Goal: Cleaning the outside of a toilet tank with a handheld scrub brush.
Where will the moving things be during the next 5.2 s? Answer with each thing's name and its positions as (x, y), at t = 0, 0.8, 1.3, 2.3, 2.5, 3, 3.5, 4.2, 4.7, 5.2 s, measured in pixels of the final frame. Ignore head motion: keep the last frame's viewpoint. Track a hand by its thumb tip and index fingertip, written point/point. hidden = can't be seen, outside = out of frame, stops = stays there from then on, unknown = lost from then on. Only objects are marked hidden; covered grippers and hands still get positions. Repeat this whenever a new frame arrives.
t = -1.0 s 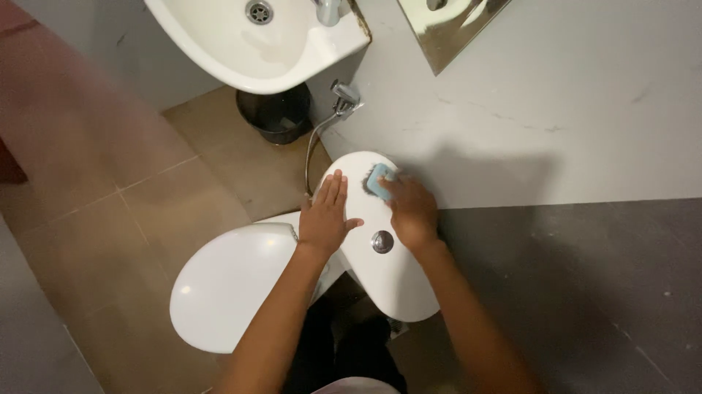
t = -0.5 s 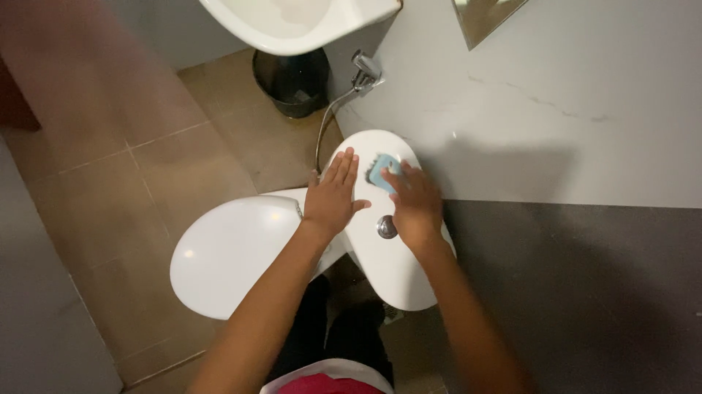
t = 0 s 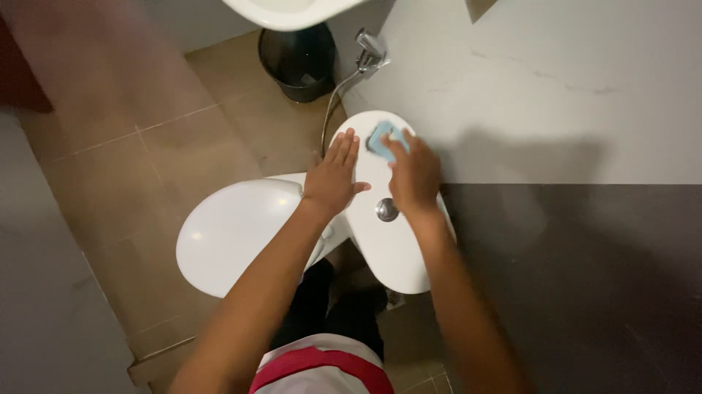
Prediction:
light blue scrub brush: (388, 142) (401, 161) (401, 126) (413, 126) (395, 121) (414, 133) (419, 140) (409, 126) (396, 143) (378, 133)
right hand: (393, 163)/(385, 138) (403, 184)/(394, 161) (401, 150)/(393, 123) (414, 149)/(406, 123) (395, 144)/(387, 117) (410, 154)/(403, 129) (416, 159)/(409, 133) (407, 148)/(403, 121) (404, 166)/(395, 142) (381, 162)/(372, 137)

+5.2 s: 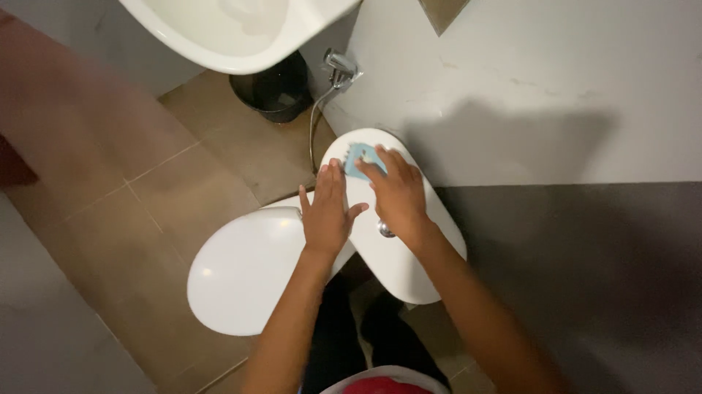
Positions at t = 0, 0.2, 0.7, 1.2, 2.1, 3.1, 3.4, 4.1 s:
light blue scrub brush: (365, 163) (379, 174) (358, 168) (368, 211) (426, 252) (436, 228) stops
left hand: (367, 209)/(334, 162) (366, 209)/(334, 164) (359, 216)/(324, 175) (367, 234)/(357, 201) (424, 277)/(422, 248) (436, 287)/(437, 256) (434, 289)/(437, 258) (436, 293)/(439, 261)
right hand: (373, 184)/(359, 162) (388, 194)/(374, 172) (371, 188)/(352, 171) (383, 227)/(367, 211) (442, 271)/(429, 257) (451, 280)/(443, 252) (449, 279)/(444, 251) (458, 284)/(454, 255)

